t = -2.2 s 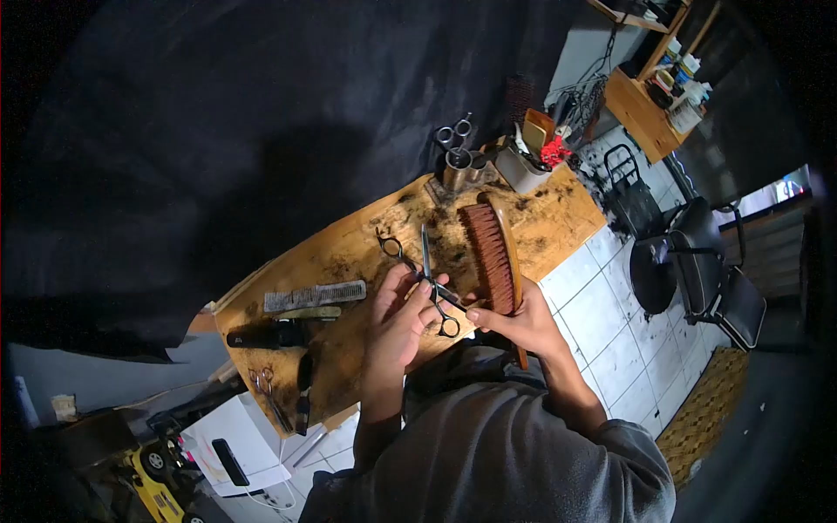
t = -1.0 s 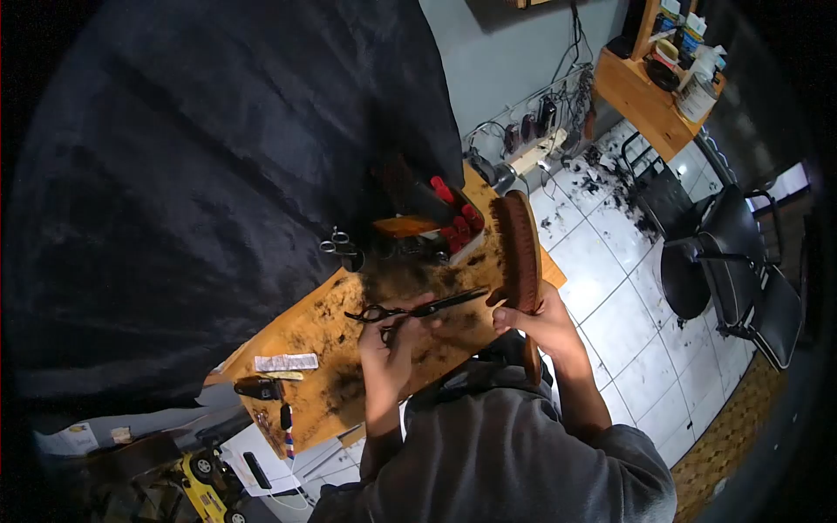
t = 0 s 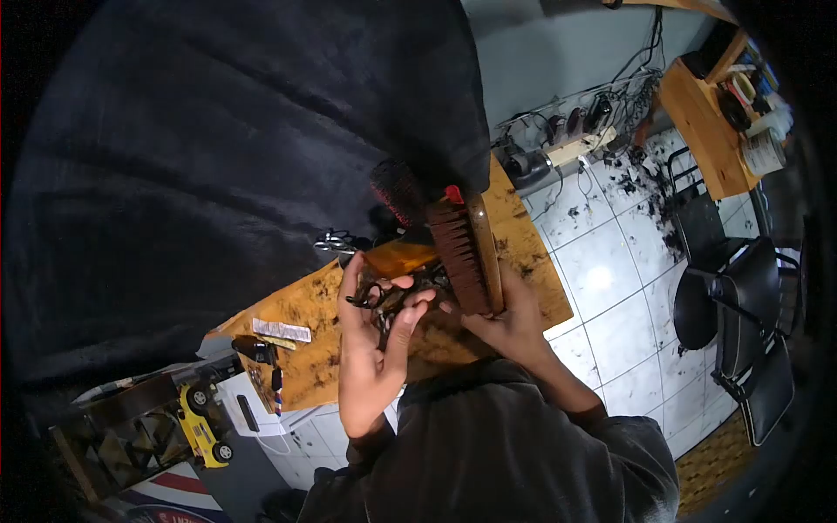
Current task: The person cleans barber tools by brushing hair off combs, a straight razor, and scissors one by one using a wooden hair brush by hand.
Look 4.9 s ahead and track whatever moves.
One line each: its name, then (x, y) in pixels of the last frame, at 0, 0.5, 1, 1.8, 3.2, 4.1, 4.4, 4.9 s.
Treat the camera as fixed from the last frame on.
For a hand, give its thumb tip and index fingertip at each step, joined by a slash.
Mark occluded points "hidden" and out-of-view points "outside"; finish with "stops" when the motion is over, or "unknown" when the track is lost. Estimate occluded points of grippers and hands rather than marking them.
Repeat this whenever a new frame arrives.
large wooden hair brush: (475, 261) (502, 278) (550, 257) (484, 256) (523, 255) (349, 356) (301, 391) (283, 388)
black barber scissors: (399, 293) (420, 307) (463, 281) (433, 281) (430, 277) hidden hidden hidden
left hand: (412, 312)/(373, 264) (448, 338)/(371, 271) (449, 285)/(412, 264) (437, 303)/(410, 272) (445, 283)/(394, 245) (351, 385)/(323, 369) (308, 404)/(295, 399) (280, 391)/(267, 381)
right hand: (457, 312)/(473, 273) (458, 299)/(473, 264) (473, 281)/(478, 258) (462, 304)/(469, 268) (471, 301)/(478, 268) (361, 386)/(358, 360) (314, 408)/(307, 390) (295, 408)/(293, 396)

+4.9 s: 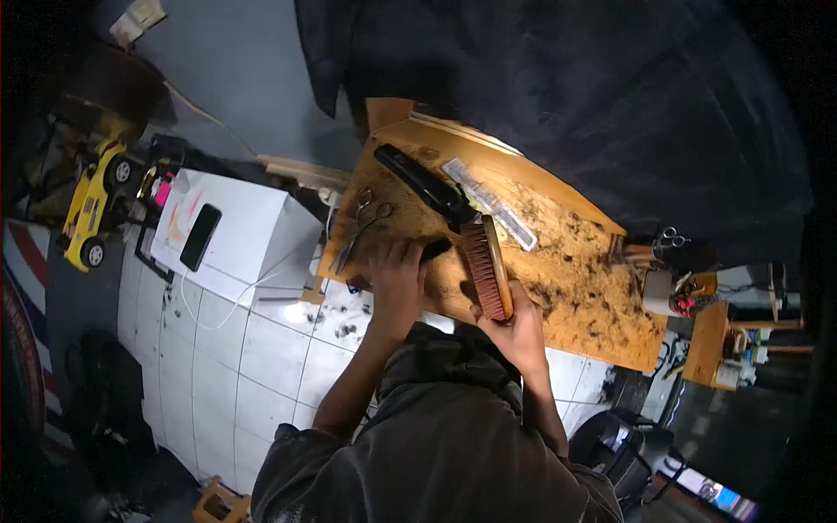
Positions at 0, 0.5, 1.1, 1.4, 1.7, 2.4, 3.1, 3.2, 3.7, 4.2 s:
large wooden hair brush: (489, 275) (561, 294) (609, 315) (598, 299) (625, 284) (627, 275) (608, 283) (598, 284) (635, 287) (636, 293)
small striped brush with black bristles: (425, 255) (476, 278) (555, 271) (562, 298) (566, 278) (568, 279) (566, 285) (585, 284) (579, 291) (571, 301)
left hand: (424, 266)/(420, 238) (487, 315)/(507, 296) (571, 294)/(567, 290) (560, 298)/(561, 314) (569, 302)/(566, 304) (566, 303)/(568, 284) (564, 307)/(563, 290) (567, 309)/(567, 291) (582, 295)/(586, 270) (579, 269)/(581, 237)
right hand: (479, 310)/(496, 294) (522, 313)/(527, 298) (584, 334)/(587, 325) (599, 331)/(603, 316) (620, 314)/(627, 298) (620, 302)/(631, 287) (610, 326)/(612, 309) (600, 327)/(605, 308) (616, 309)/(622, 292) (611, 315)/(615, 302)

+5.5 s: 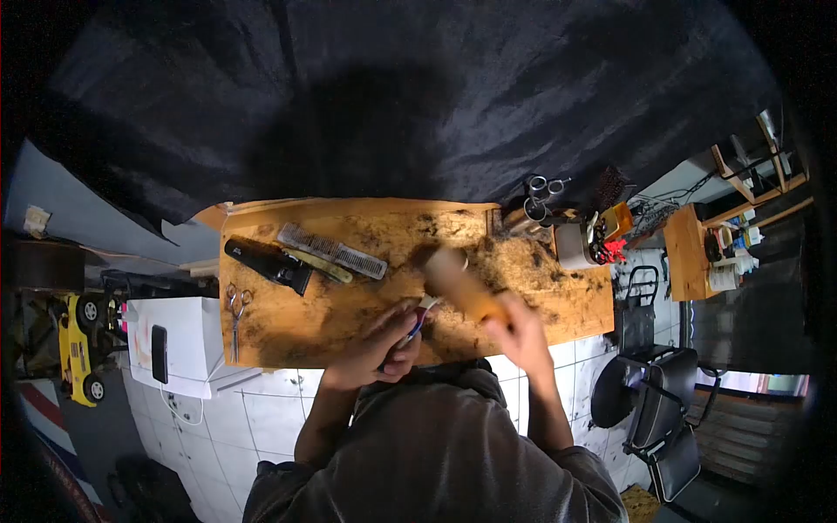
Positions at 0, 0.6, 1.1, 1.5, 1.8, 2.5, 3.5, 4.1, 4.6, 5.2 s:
large wooden hair brush: (467, 292) (458, 286) (481, 266) (452, 298) (510, 259) (515, 258) (454, 283) (434, 298) (513, 238) (451, 299)
small striped brush with black bristles: (426, 306) (435, 310) (441, 284) (459, 284) (434, 280) (455, 325) (385, 281) (371, 255) (441, 297) (404, 300)
left hand: (411, 316)/(426, 331) (423, 333)/(439, 319) (417, 322)/(425, 294) (419, 320)/(423, 306) (418, 322)/(421, 304) (415, 330)/(426, 315) (402, 297)/(406, 284) (391, 284)/(408, 273) (429, 313)/(442, 319) (398, 301)/(412, 301)
right hand: (481, 319)/(487, 304) (474, 317)/(486, 298) (493, 300)/(500, 294) (478, 325)/(484, 316) (512, 303)/(517, 299) (500, 305)/(503, 281) (466, 329)/(483, 309) (458, 341)/(465, 326) (510, 277)/(528, 269) (465, 334)/(482, 298)

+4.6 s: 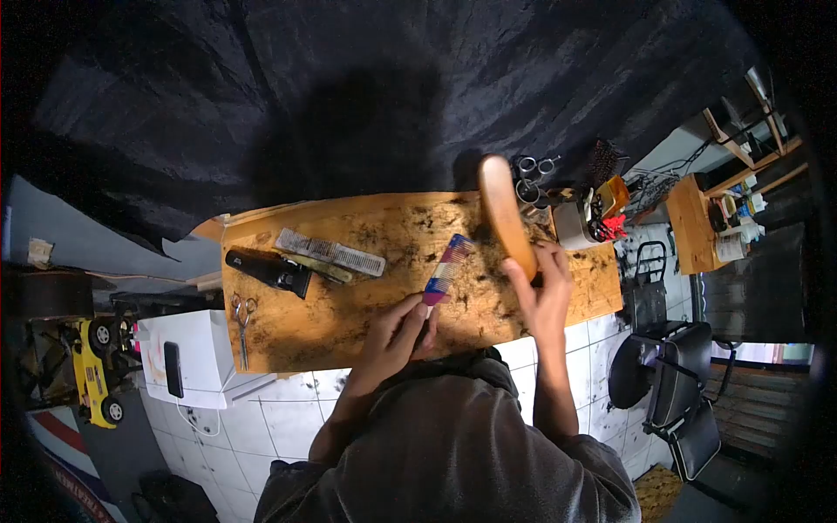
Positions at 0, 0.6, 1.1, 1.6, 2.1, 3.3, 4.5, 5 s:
large wooden hair brush: (506, 222) (448, 289) (446, 298) (480, 284) (565, 278) (634, 239) (626, 232) (646, 243)
small striped brush with black bristles: (437, 288) (400, 294) (420, 323) (449, 306) (507, 308) (667, 213) (661, 202) (665, 206)
left hand: (425, 305)/(440, 310) (394, 295)/(407, 294) (420, 305)/(439, 318) (445, 317)/(453, 294) (495, 316)/(502, 307) (660, 222)/(653, 187) (652, 209)/(656, 190) (651, 238)/(661, 202)
right hand: (506, 262)/(525, 252) (465, 323)/(479, 286) (471, 327)/(485, 286) (495, 319)/(515, 286) (563, 318)/(577, 295) (633, 262)/(630, 259) (628, 258)/(625, 255) (638, 275)/(638, 267)

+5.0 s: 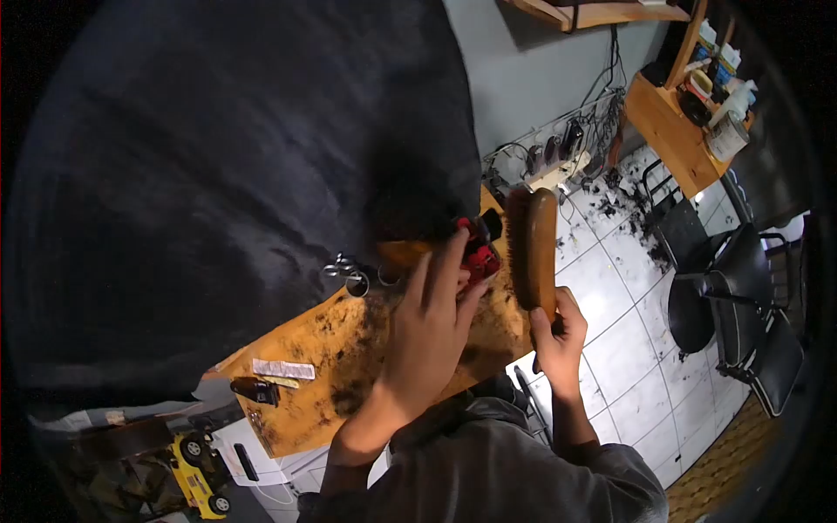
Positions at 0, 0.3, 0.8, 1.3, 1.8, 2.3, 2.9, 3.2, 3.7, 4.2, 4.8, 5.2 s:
large wooden hair brush: (536, 258) (477, 299) (295, 389) (284, 371) (297, 375) (302, 382) (305, 373) (303, 372) (318, 397) (339, 359) (309, 420) (311, 418)
white comb: (284, 370) (284, 370) (284, 370) (284, 370) (284, 370) (280, 363) (306, 367) (309, 376) (344, 365) (344, 389) (341, 389) (335, 395)
left hand: (478, 290)/(465, 236) (400, 372)/(382, 342) (297, 424)/(290, 409) (291, 424)/(285, 410) (295, 423)/(290, 408) (306, 414)/(309, 399) (316, 403)/(313, 388) (301, 404)/(310, 388) (315, 397)/(335, 387) (311, 413)/(332, 411) (307, 413)/(327, 414) (306, 425)/(327, 423)
right hand: (529, 311)/(535, 294) (470, 363)/(473, 349) (317, 417)/(314, 398) (305, 385)/(299, 370) (318, 393)/(314, 364) (325, 401)/(323, 373) (329, 396)/(321, 371) (318, 416)/(313, 386) (344, 432)/(339, 407) (355, 392)/(361, 370) (338, 434)/(332, 412) (336, 445)/(335, 420)

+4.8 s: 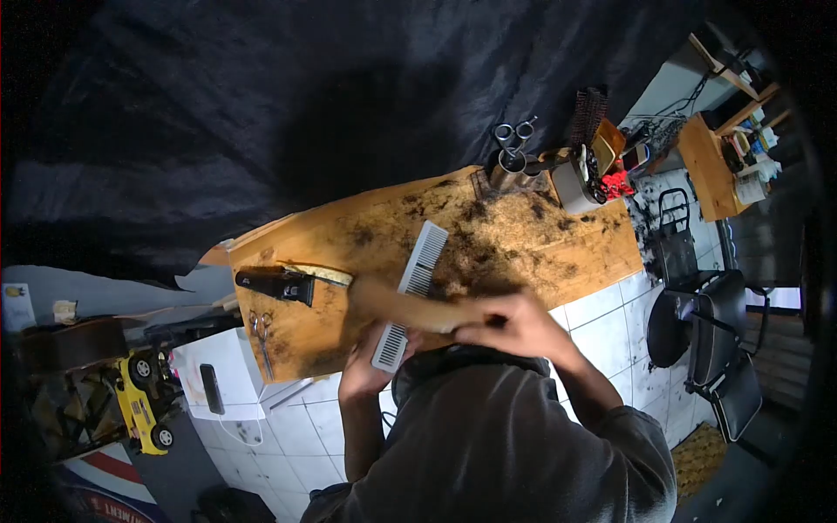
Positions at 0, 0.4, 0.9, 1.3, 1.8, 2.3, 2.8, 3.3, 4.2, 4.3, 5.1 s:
large wooden hair brush: (418, 311) (419, 309) (442, 262) (445, 293) (479, 259) (465, 254) (485, 202) (477, 208) (446, 223) (466, 209) (415, 253)
white comb: (411, 293) (408, 295) (385, 293) (402, 325) (416, 319) (380, 274) (404, 254) (383, 275) (378, 290) (381, 304) (373, 260)
left hand: (383, 312)/(407, 316) (381, 328)/(406, 328) (348, 336)/(374, 323) (365, 349)/(393, 350) (390, 347)/(423, 343) (414, 308)/(388, 262) (351, 297)/(372, 276) (321, 326)/(343, 302) (304, 336)/(325, 319) (293, 342)/(312, 325) (357, 290)/(373, 263)
right hand: (467, 330)/(459, 301) (457, 348)/(458, 313) (448, 309)/(460, 282) (462, 336)/(477, 306) (497, 309)/(504, 281) (463, 306)/(467, 274) (502, 268)/(504, 233) (493, 260)/(495, 224) (474, 270)/(468, 241) (488, 251)/(488, 212) (447, 302)/(443, 265)

